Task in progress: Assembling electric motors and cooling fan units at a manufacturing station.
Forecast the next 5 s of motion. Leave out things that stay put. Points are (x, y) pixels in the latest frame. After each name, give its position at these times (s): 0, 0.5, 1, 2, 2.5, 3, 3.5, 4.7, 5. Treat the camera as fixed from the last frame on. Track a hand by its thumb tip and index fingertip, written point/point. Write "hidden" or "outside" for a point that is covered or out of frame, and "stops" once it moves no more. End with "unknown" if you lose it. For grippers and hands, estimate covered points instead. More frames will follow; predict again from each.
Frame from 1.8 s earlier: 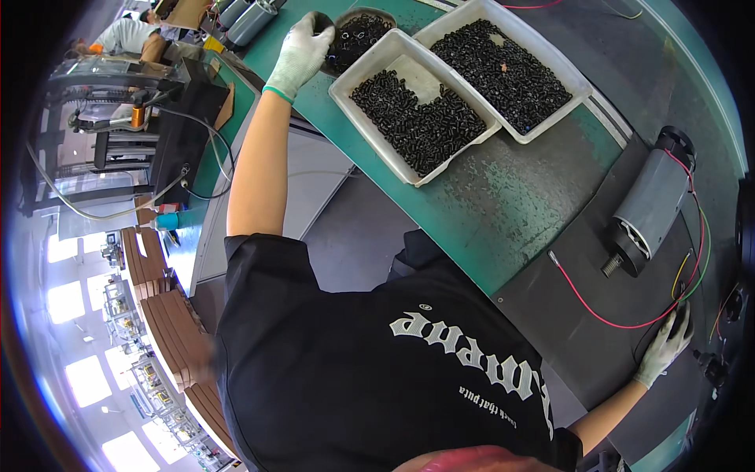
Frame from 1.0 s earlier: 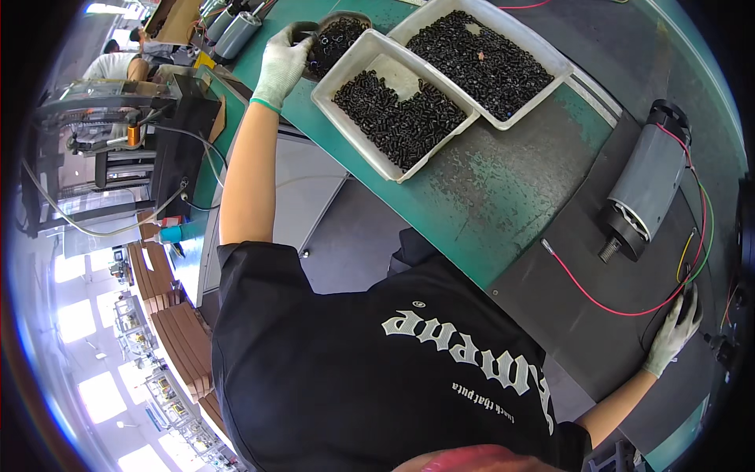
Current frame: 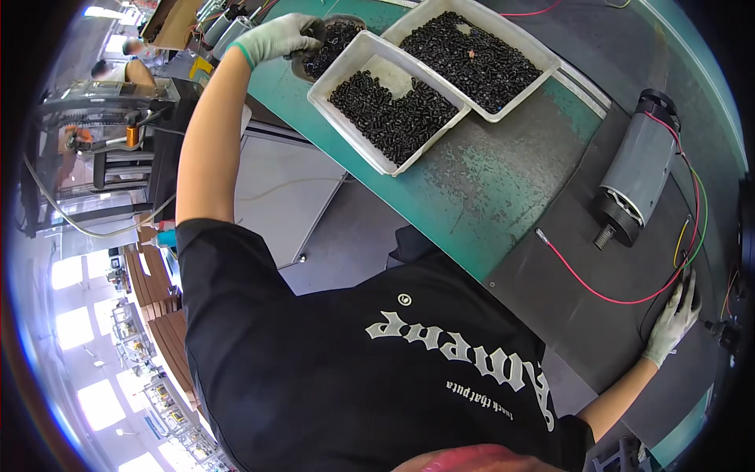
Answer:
grey cylindrical motor with fan: (638, 168) (638, 168) (638, 168) (638, 168) (638, 168) (638, 168) (636, 205) (629, 294) (633, 298)
blue-handled circlip pliers: (687, 271) (702, 335) (681, 314) (686, 277) (671, 281) (735, 239) (718, 224) (685, 277) (702, 310)
left hand: (315, 44)/(317, 39) (349, 11)/(346, 3) (616, 280)/(638, 269) (635, 220)/(632, 223) (637, 224)/(632, 221) (682, 134)/(666, 112) (711, 180)/(674, 102) (602, 375)/(663, 310) (611, 347)/(696, 310)
right hand: (681, 288)/(694, 272) (699, 322)/(698, 313) (628, 299)/(647, 285) (660, 275)/(673, 243) (677, 281)/(700, 230) (724, 229)/(733, 203) (706, 240)/(705, 202) (681, 286)/(695, 280) (692, 357)/(716, 315)

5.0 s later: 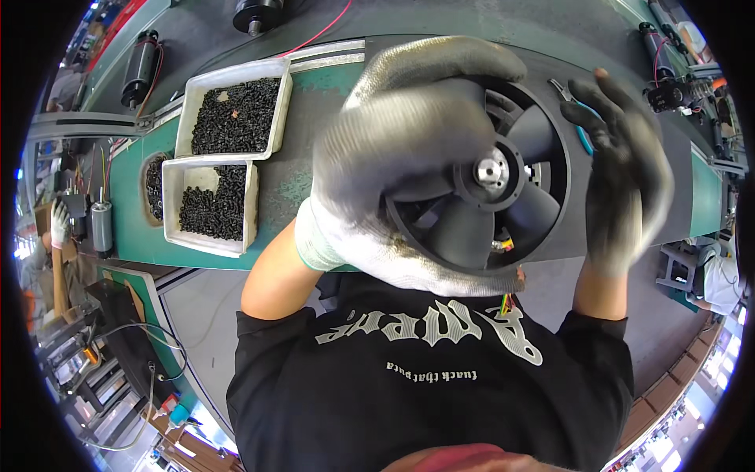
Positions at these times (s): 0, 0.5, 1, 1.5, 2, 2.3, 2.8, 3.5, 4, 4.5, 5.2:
grey cylindrical motor with fan: (486, 175) (484, 169) (486, 183) (490, 209) (497, 210) (501, 210) (497, 214) (499, 184) (493, 167) (487, 158) (550, 56)
blue-handled circlip pliers: (576, 112) (576, 112) (567, 105) (648, 135) (588, 239) (595, 232) (592, 234) (591, 224) (589, 197) (581, 127) (571, 105)
left hand: (486, 239)/(508, 128) (495, 261)/(496, 112) (481, 279)/(534, 138) (486, 285)/(527, 164) (500, 286)/(538, 208) (506, 298)/(548, 221) (492, 297)/(550, 180) (479, 248)/(494, 113) (495, 297)/(508, 97) (475, 293)/(509, 90) (517, 103)/(459, 22)
right hand: (611, 161)/(599, 99) (549, 290)/(524, 172) (563, 118)/(578, 80) (620, 149)/(626, 105) (584, 281)/(597, 178) (615, 275)/(610, 173) (584, 247)/(595, 147) (574, 267)/(599, 139) (594, 238)/(583, 107) (609, 139)/(595, 42) (499, 112)/(507, 85)

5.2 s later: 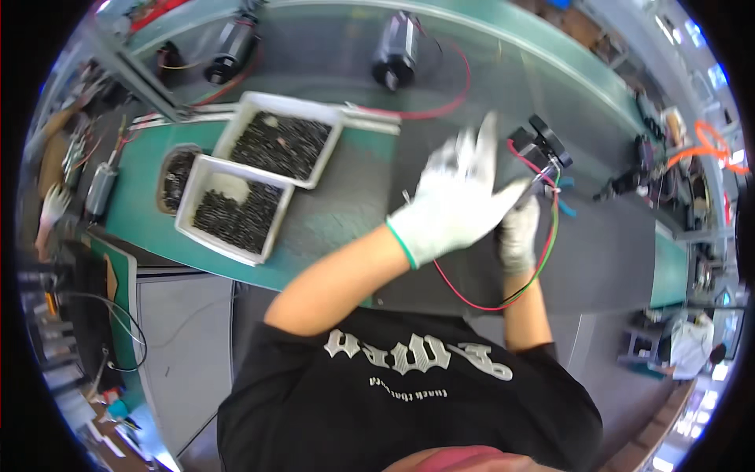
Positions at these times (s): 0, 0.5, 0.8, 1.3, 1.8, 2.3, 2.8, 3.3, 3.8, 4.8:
grey cylindrical motor with fan: (537, 151) (522, 84) (546, 107) stops
grey cylindrical motor with fan: (398, 50) (398, 50) (413, 42) (433, 73) (445, 88) (436, 113) (437, 148) stops
pneumatic screwdriver: (634, 179) (634, 179) (634, 179) (634, 179) (634, 179) (634, 179) (634, 179) (627, 168) (576, 216) (525, 227)
left hand: (509, 184)/(482, 121) (353, 317)/(360, 290) (417, 248)/(404, 215) (539, 279)/(526, 275) (502, 191)/(481, 167) (483, 330)/(480, 315) (292, 128)/(280, 120) (269, 121)/(264, 108) (381, 197)/(384, 167) (444, 225)/(454, 250)
right hand: (493, 191)/(500, 171) (512, 42)/(511, 40) (406, 64)/(396, 79) (455, 95)/(475, 110) (478, 107)/(475, 124) (447, 168)/(454, 185) (561, 217)/(534, 209) (613, 169)/(612, 151) (646, 211)/(647, 180) (578, 214)/(571, 181)

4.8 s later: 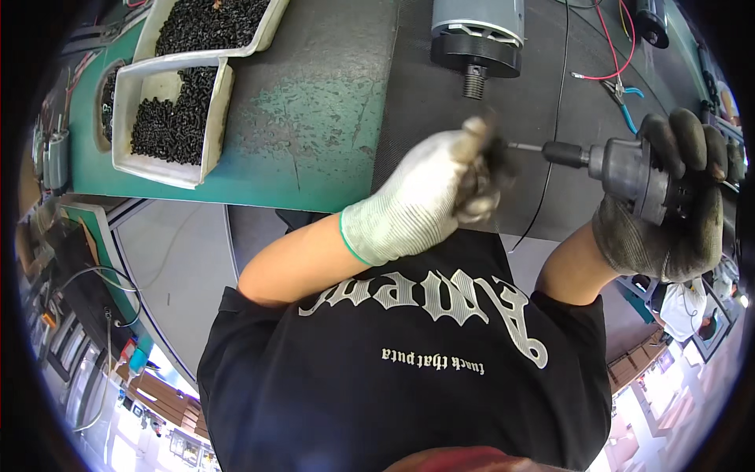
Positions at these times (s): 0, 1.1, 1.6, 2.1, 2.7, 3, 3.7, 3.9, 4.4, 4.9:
grey cylindrical motor with fan: (478, 26) (478, 24) (465, 7) outside stops
pneumatic screwdriver: (639, 177) (601, 105) (598, 82) (653, 152) (640, 163) (644, 159) (655, 117) (657, 118) (667, 186) (654, 181)
left hand: (486, 109)/(495, 150) (468, 80)/(492, 101) (471, 78)/(486, 102) (214, 78)/(204, 67) (181, 88)/(175, 81) (284, 45)/(270, 33) (466, 232)/(477, 222) (461, 239)/(469, 230) (427, 120)/(456, 117) (430, 94)/(463, 100)
right hand: (712, 206)/(715, 146) (686, 98)/(677, 51) (654, 78)/(637, 37) (690, 160)/(686, 131) (693, 161)/(695, 129) (696, 148)/(707, 115) (703, 167)/(699, 139) (695, 175)/(693, 150) (718, 241)/(728, 205) unknown

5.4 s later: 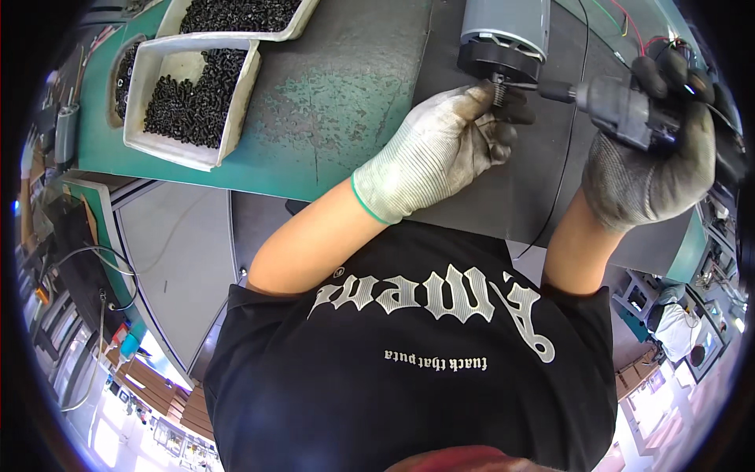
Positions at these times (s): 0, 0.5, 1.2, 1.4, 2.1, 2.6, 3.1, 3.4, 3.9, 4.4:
grey cylindrical motor with fan: (505, 31) (510, 34) (507, 27) outside stops
blue-handled circlip pliers: (634, 114) (634, 114) (634, 114) (634, 114) (638, 133) (657, 168) (681, 173) (662, 74) (659, 57) (638, 53)
pneumatic screwdriver: (631, 114) (565, 61) (703, 183) (714, 182) hidden hidden hidden hidden hidden hidden
left hand: (481, 76)/(510, 105) (506, 93)/(516, 121) (495, 99)/(474, 87) (463, 139)/(448, 123) (123, 77)/(116, 80) (122, 78)/(115, 78) (99, 66)/(109, 53) outside outside outside
right hand: (709, 164)/(704, 101) (657, 88)/(641, 51) (718, 180)/(724, 184) (654, 141)/(673, 130) (635, 147)/(650, 127) (651, 179)/(659, 168) (665, 174)/(668, 153) (636, 109)/(667, 35) (642, 98)/(666, 17) (631, 94)/(648, 12)

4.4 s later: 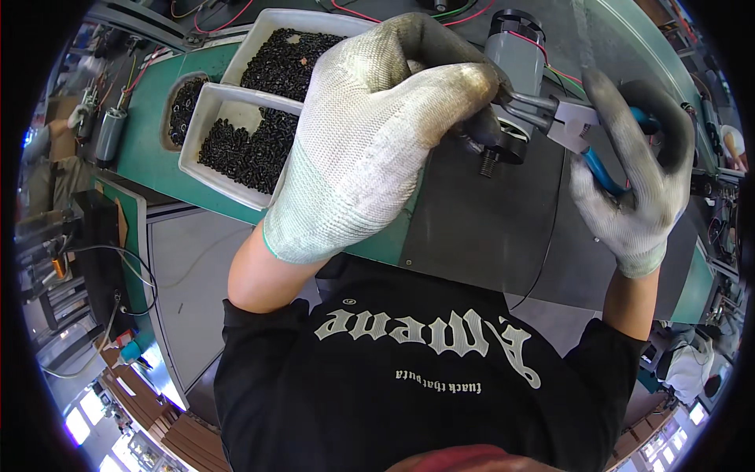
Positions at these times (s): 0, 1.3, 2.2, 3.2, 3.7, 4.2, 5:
grey cylindrical motor with fan: (513, 73) (573, 140) (579, 158) (623, 51) (633, 54) stops
grey cylindrical motor with fan: outside outside outside outside outside (500, 11) (477, 102)
blue-handled circlip pliers: (572, 125) (678, 166) (657, 187) (630, 141) stops
left hand: (469, 71)/(481, 76) (564, 221)/(575, 45) (558, 242)/(598, 132) (451, 318)/(468, 277) (509, 59)/(494, 31) (495, 267)/(481, 238) (271, 43)/(280, 25)
right hand: (587, 154)/(592, 83) (691, 224)/(683, 127) (694, 206)/(682, 117) (620, 41)/(614, 49) outside (485, 3)/(501, 2) (710, 207)/(721, 225)

